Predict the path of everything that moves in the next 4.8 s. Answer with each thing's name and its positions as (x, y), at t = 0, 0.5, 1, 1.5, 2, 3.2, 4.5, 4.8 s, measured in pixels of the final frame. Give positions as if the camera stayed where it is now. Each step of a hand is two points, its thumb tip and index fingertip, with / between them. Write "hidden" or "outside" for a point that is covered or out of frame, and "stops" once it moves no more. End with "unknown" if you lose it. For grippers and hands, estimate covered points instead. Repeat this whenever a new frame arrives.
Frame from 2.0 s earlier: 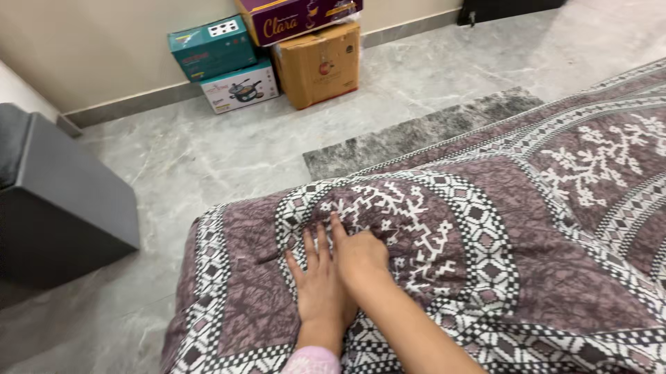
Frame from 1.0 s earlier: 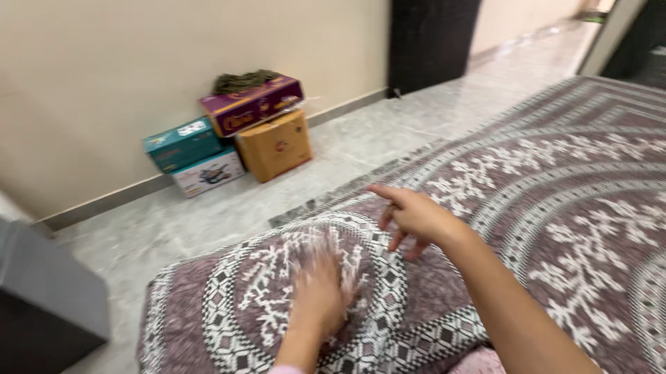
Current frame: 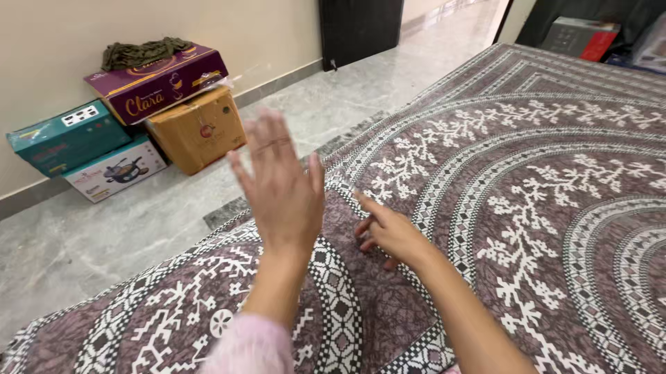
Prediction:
mauve pillow with white and black pattern: (221, 322) (221, 322) (175, 332) (194, 308) (186, 308) (164, 346) (221, 301) (202, 307)
left hand: (315, 179)/(279, 143) (341, 251)/(313, 214) (230, 311)/(188, 279) (161, 307)/(108, 288) (186, 334)/(144, 302) (159, 329)/(119, 301) (200, 261)/(167, 246) (238, 240)/(208, 224)
right hand: (375, 224)/(357, 188) (366, 213)/(353, 173) (260, 272)/(244, 228) (263, 270)/(265, 218) (263, 265)/(257, 222) (175, 314)/(150, 257) (191, 215)/(161, 186) (256, 206)/(223, 181)

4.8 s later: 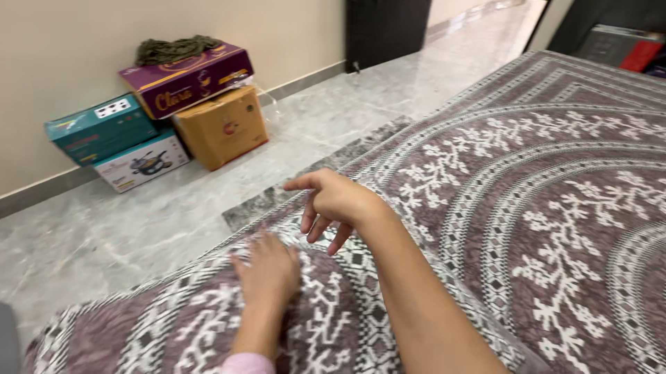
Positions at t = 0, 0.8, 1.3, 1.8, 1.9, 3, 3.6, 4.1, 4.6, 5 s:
mauve pillow with white and black pattern: (265, 317) (283, 335) (251, 351) (251, 351) (251, 351) (251, 351) (263, 344) (343, 268) (372, 280) (366, 277)
left hand: (295, 247)/(265, 226) (417, 269)/(390, 230) (364, 323)/(328, 275) (244, 366)/(193, 333) outside/(198, 337) outside (318, 305)/(276, 284) (306, 187)/(297, 190) (337, 282)/(306, 251) (322, 294)/(295, 254)
right hand: (326, 215)/(290, 185) (440, 210)/(428, 163) (428, 237)/(383, 184) (264, 291)/(226, 274) (257, 302)/(219, 282) (234, 345)/(193, 328) (317, 244)/(282, 223) (415, 203)/(394, 172) (381, 230)/(357, 191) (361, 253)/(325, 222)

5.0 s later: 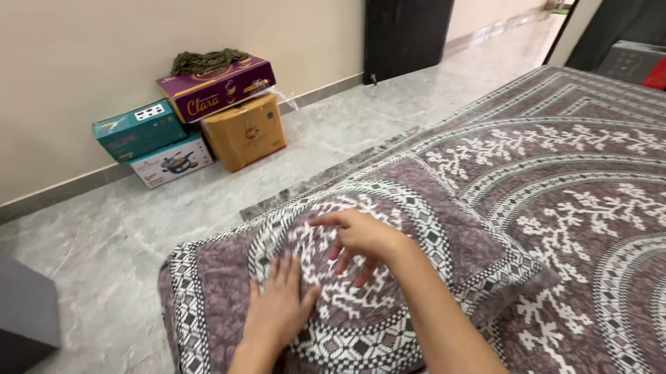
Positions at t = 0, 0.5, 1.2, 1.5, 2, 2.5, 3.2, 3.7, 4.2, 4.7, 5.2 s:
mauve pillow with white and black pattern: (343, 262) (339, 251) (320, 250) (315, 261) (348, 248) (302, 251) (301, 265) (317, 269) (318, 252) (280, 256) (301, 261)
left hand: (311, 284)/(288, 246) (274, 293)/(243, 260) (247, 326)/(213, 294) (275, 353)/(242, 313) (190, 319)/(173, 342) (226, 242)/(180, 212) (361, 246)/(330, 219) (421, 298)/(388, 258) (368, 242)/(350, 217) (292, 284)/(276, 264) (260, 271)/(224, 247)
right hand: (345, 243)/(314, 215) (324, 252)/(289, 241) (278, 264)/(249, 261) (253, 287)/(228, 290) (290, 266)/(259, 267) (352, 244)/(317, 229) (382, 231)/(375, 196) (436, 214)/(404, 185) (424, 220)/(398, 216) (321, 230)/(297, 234) (296, 241)/(271, 250)

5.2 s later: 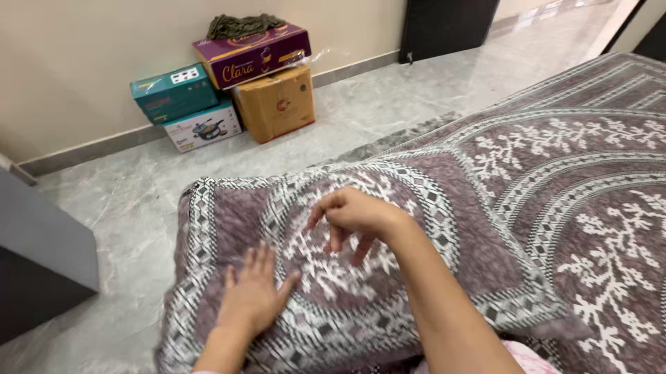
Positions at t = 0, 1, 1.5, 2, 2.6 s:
mauve pillow with white and black pattern: (349, 243) (354, 251) (319, 261) (321, 262) (345, 234)
left hand: (295, 246)/(261, 217) (278, 296)/(239, 273) (403, 267)/(378, 223) (401, 271)/(375, 222) (440, 272)/(412, 231)
right hand: (338, 222)/(309, 226) (362, 254)/(385, 225) (406, 214)/(398, 190) (417, 239)/(422, 207) (484, 253)/(513, 227)

